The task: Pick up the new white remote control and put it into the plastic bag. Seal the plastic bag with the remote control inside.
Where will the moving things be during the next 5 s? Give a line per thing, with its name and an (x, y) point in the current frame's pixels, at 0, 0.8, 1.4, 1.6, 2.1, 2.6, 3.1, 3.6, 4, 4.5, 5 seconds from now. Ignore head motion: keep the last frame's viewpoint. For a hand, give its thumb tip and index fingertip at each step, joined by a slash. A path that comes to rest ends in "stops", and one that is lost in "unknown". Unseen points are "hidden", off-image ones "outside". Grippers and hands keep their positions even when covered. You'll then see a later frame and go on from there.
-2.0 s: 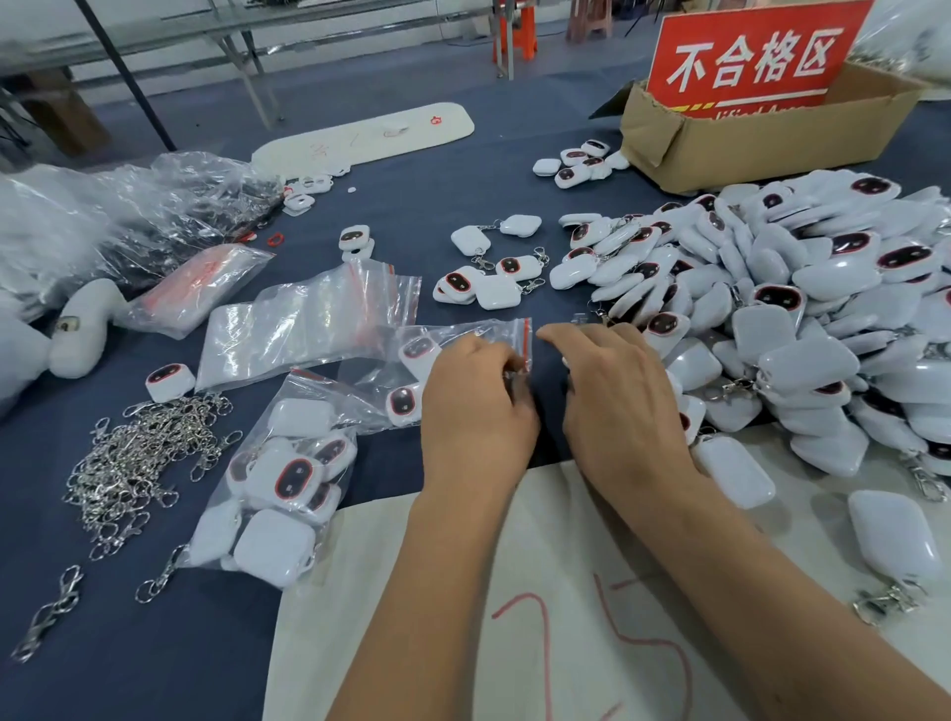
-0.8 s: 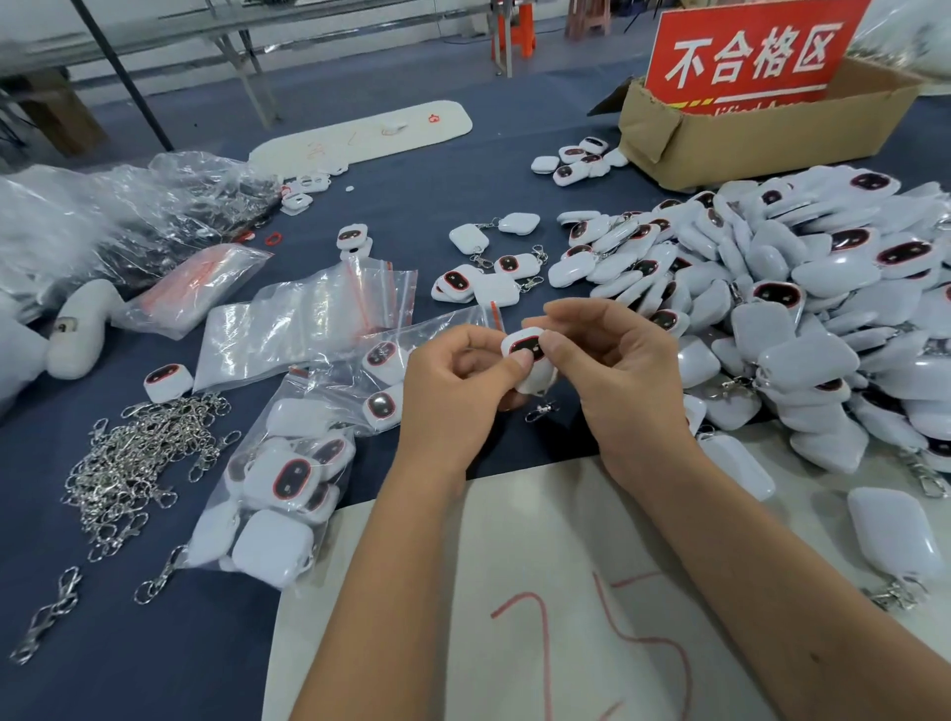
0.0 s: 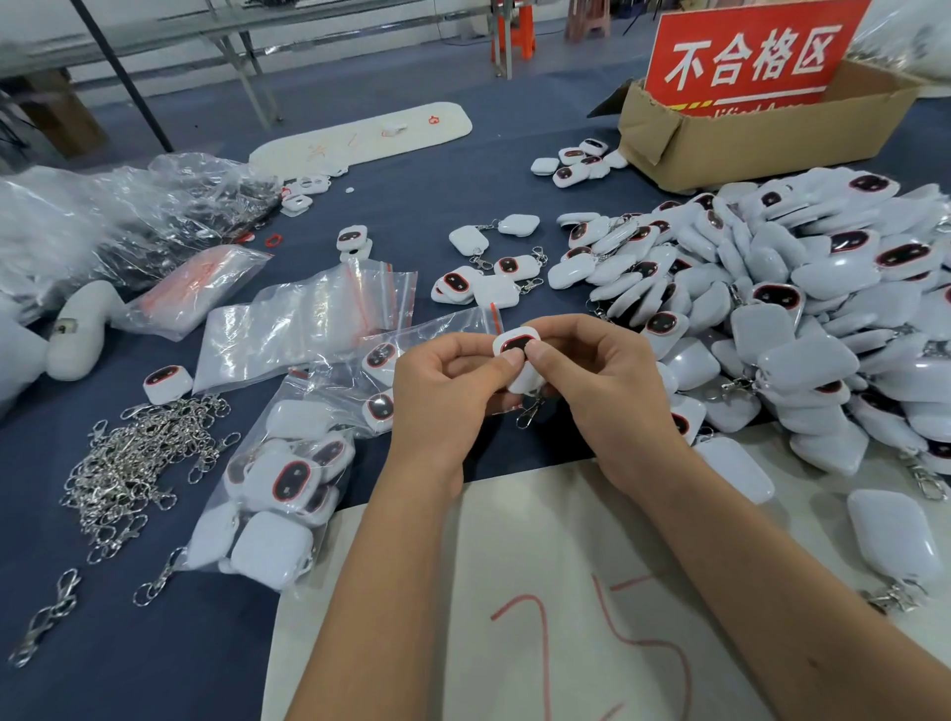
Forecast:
clear zip bag with red seal: (401, 354) (401, 354) (401, 354) (401, 354) (396, 366) (403, 359) (395, 373) (413, 372) (417, 370) (390, 373) (390, 373)
white keychain remote control: (519, 358) (519, 352) (491, 320) (516, 328) (533, 339) (521, 360) hidden hidden hidden hidden hidden
white keychain remote control: (666, 378) (666, 378) (666, 378) (666, 378) (666, 378) (666, 378) (666, 378) (629, 368) (602, 361) (572, 353) (551, 351)
left hand: (513, 359)/(511, 352) (529, 372)/(512, 352) (498, 333)/(477, 328) (521, 339)/(505, 336) (516, 364)/(473, 352) (493, 359)/(498, 370) (501, 348)/(504, 340) (535, 353)/(529, 374) (530, 372)/(512, 362) (524, 393)/(548, 396) (548, 362)/(534, 354)
right hand: (535, 346)/(522, 337) (533, 347)/(520, 338) (527, 345)/(503, 350) (536, 334)/(524, 333) (551, 345)/(544, 315) (519, 365)/(523, 343) (521, 374)/(487, 387) (590, 360)/(570, 363) (598, 410)/(562, 371) (594, 354)/(572, 318) (592, 333)/(557, 304)

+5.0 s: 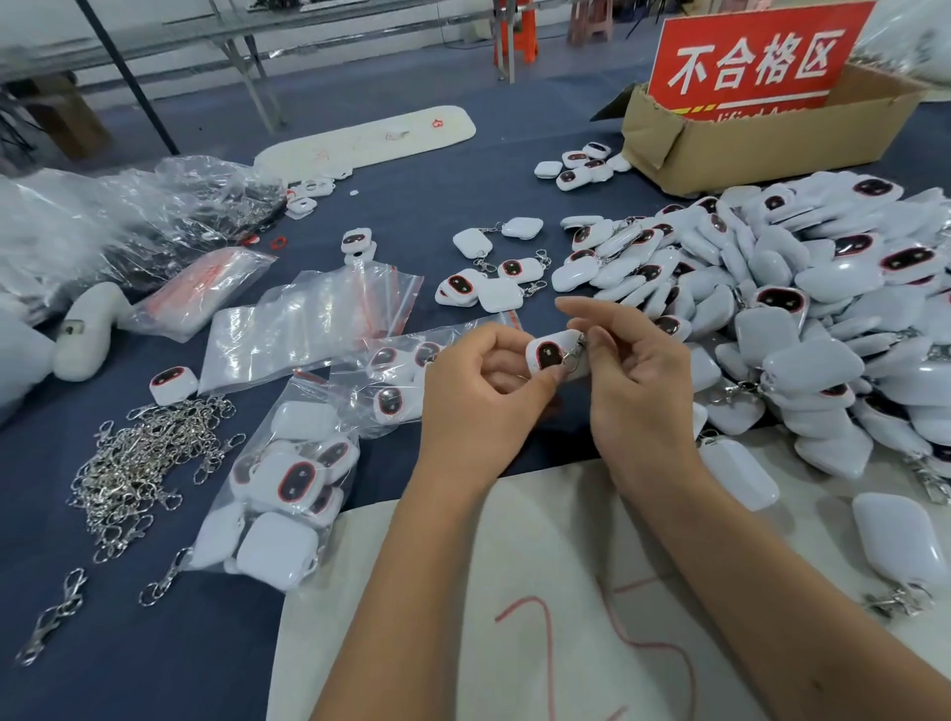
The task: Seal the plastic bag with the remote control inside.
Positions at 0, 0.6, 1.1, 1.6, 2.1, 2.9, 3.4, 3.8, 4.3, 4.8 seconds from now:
white keychain remote control: (556, 354) (531, 352) (532, 352) (537, 350) (529, 344) (542, 316) (562, 337) (532, 358) (532, 334) hidden
left hand: (552, 364)/(538, 356) (511, 347)/(511, 327) (512, 345)/(513, 328) (545, 368)/(532, 328) (539, 369)/(531, 329) (549, 345)/(517, 296) (541, 364)/(489, 352) (484, 355)/(488, 374) (527, 343)/(519, 372) (514, 352)/(514, 364)
right hand: (596, 335)/(561, 307) (544, 331)/(528, 343) (545, 334)/(528, 344) (549, 337)/(531, 344) (548, 334)/(529, 340) (560, 323)/(547, 346) (579, 333)/(576, 328) (544, 349)/(541, 342) (543, 338)/(556, 344) (524, 375)/(493, 388)

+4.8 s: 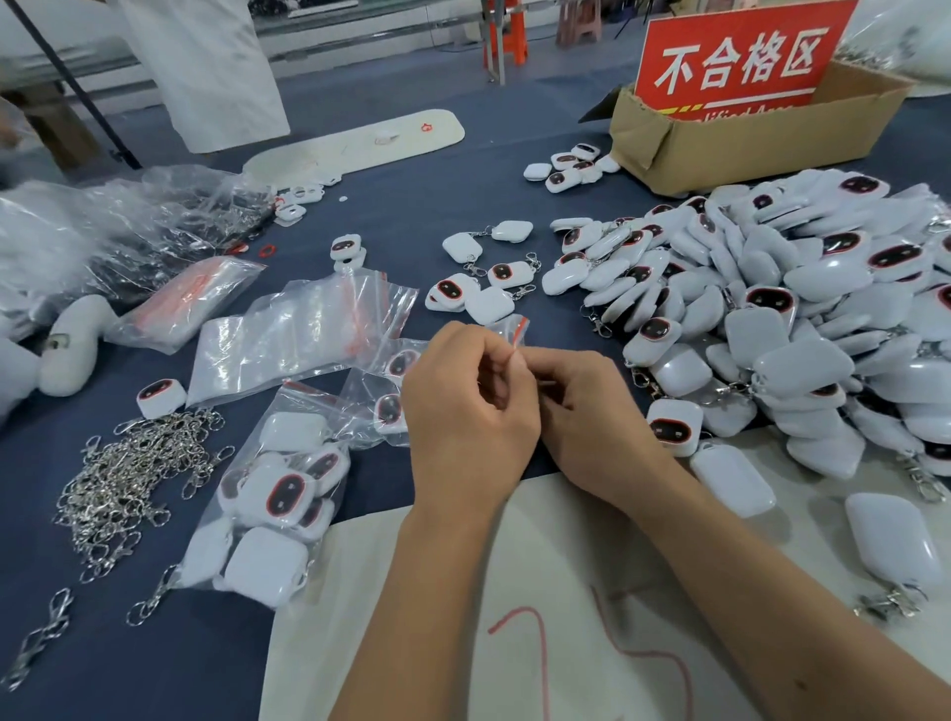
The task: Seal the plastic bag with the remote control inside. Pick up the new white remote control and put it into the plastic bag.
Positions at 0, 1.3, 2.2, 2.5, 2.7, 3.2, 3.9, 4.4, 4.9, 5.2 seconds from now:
clear zip bag with red seal: (395, 384) (383, 388) (372, 391) stops
white keychain remote control: (675, 427) (555, 408) (514, 357) (512, 359) (513, 360) (515, 363) (511, 362) (513, 342) stops
left hand: (503, 359)/(504, 371) (482, 383)/(491, 386) (496, 340)/(507, 333) (495, 353)/(509, 341) (494, 352)/(512, 352) (480, 351)/(506, 350) (509, 355)/(516, 339) (517, 358)/(519, 317) stops
right hand: (515, 381)/(483, 396) (523, 387)/(555, 389) (522, 347)/(523, 363) (535, 345)/(515, 352) (537, 343)/(514, 361) (537, 348)/(523, 342) (534, 351)/(518, 334) (527, 354)/(516, 329) (540, 356)/(522, 329) (534, 349)/(519, 330)

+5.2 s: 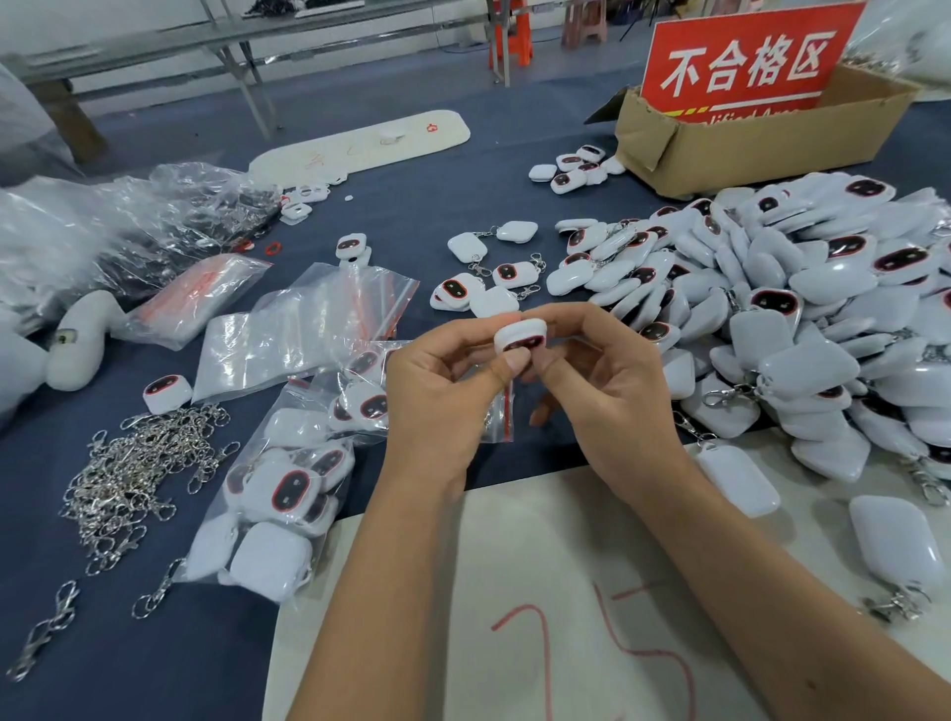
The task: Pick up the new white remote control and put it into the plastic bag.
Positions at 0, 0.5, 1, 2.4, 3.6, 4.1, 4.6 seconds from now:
white keychain remote control: (522, 337) (515, 351) (523, 352) (528, 358) (524, 344) (525, 343) (526, 353)
right hand: (539, 348)/(525, 329) (532, 352)/(522, 343) (535, 343)/(529, 344) (550, 338)/(522, 342) (538, 338)/(525, 351) (540, 336)/(528, 348) (538, 341)/(521, 353)

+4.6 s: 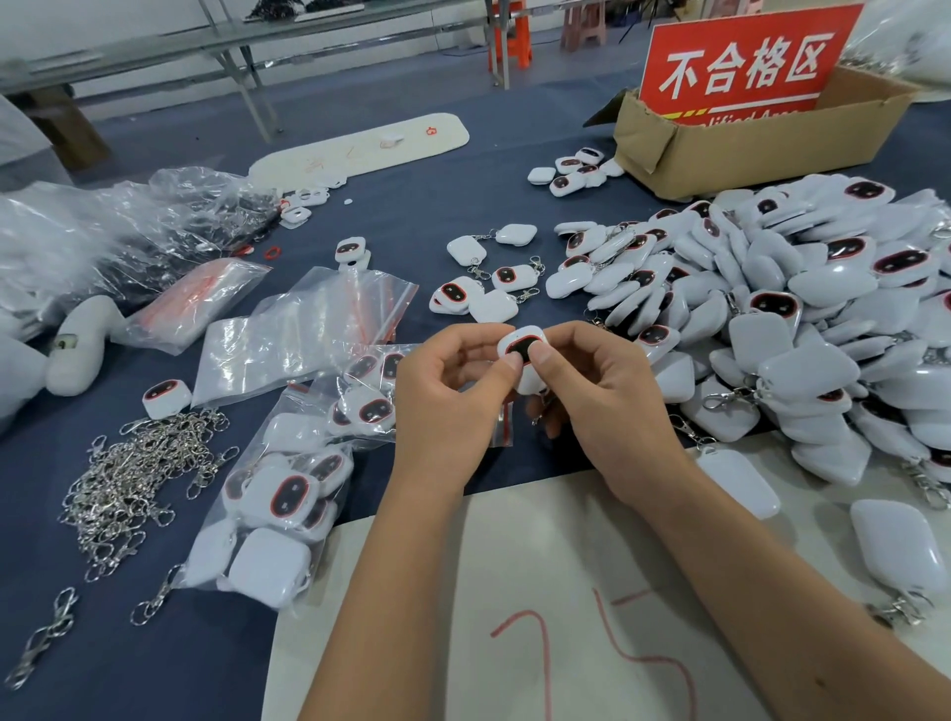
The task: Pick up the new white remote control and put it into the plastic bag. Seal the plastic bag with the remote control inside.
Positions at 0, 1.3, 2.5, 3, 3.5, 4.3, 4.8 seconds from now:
white keychain remote control: (525, 357) (530, 360) (537, 342) (685, 102) (604, 185) (559, 332) (540, 355)
left hand: (511, 357)/(513, 335) (511, 356)/(520, 336) (495, 339)/(506, 331) (674, 90)/(695, 116) (595, 204)/(606, 199) (532, 391)/(535, 407) (519, 346)/(525, 348)
right hand: (536, 345)/(520, 357) (541, 349)/(532, 366) (528, 353)/(530, 324) (675, 103)/(669, 96) (629, 167)/(616, 165) (574, 321)/(556, 326) (551, 340)/(527, 332)

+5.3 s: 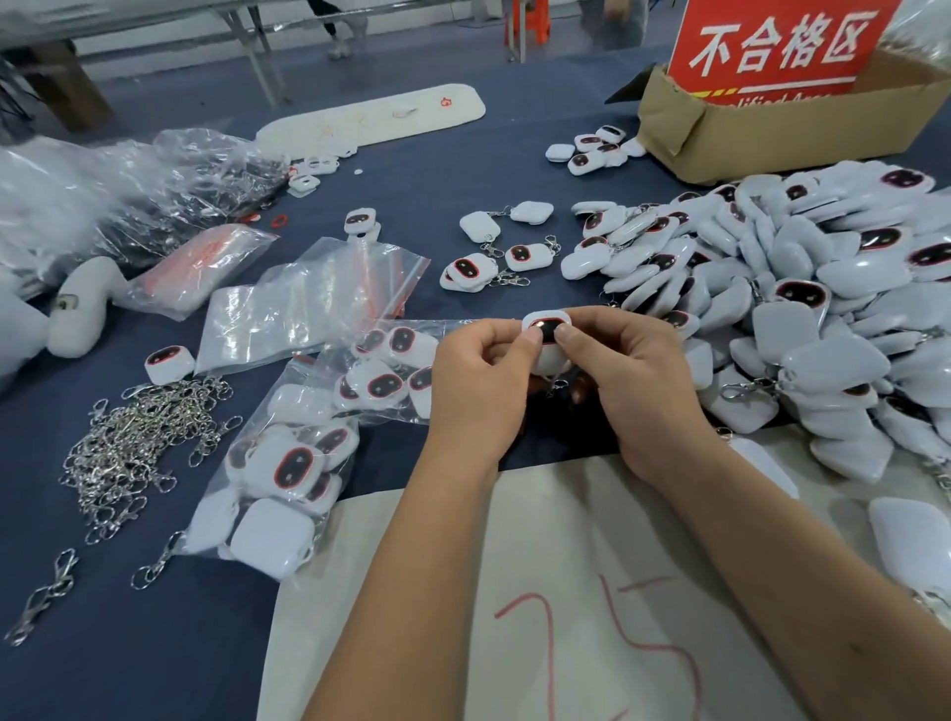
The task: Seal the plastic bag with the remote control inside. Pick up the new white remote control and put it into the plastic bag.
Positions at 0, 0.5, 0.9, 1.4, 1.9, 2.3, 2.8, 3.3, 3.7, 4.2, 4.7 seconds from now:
clear zip bag with red seal: (401, 369) (401, 369) (401, 369) (401, 369) (401, 369) (401, 369) (401, 369) (404, 368) (406, 367) (404, 361) (441, 362)
white keychain remote control: (548, 340) (554, 337) (560, 336) (551, 338) (543, 341) (546, 316) (544, 319) (579, 301) (607, 298) (539, 334) hidden
left hand: (530, 331)/(537, 333) (543, 335)/(546, 331) (571, 360)/(559, 333) (555, 351)/(551, 338) (546, 361)/(550, 344) (550, 336)/(533, 315) (543, 341)/(531, 320) (546, 358)/(514, 343) (509, 363)/(495, 353) (488, 338)/(497, 353) (548, 329)/(557, 341)
right hand: (559, 329)/(536, 320) (564, 324)/(541, 319) (569, 327)/(550, 329) (567, 321)/(550, 310) (564, 322)/(542, 314) (569, 319)/(538, 325) (567, 318)/(537, 322) (591, 295)/(572, 308) (603, 310)/(609, 281) (561, 344)/(537, 319) (555, 333)/(549, 321)

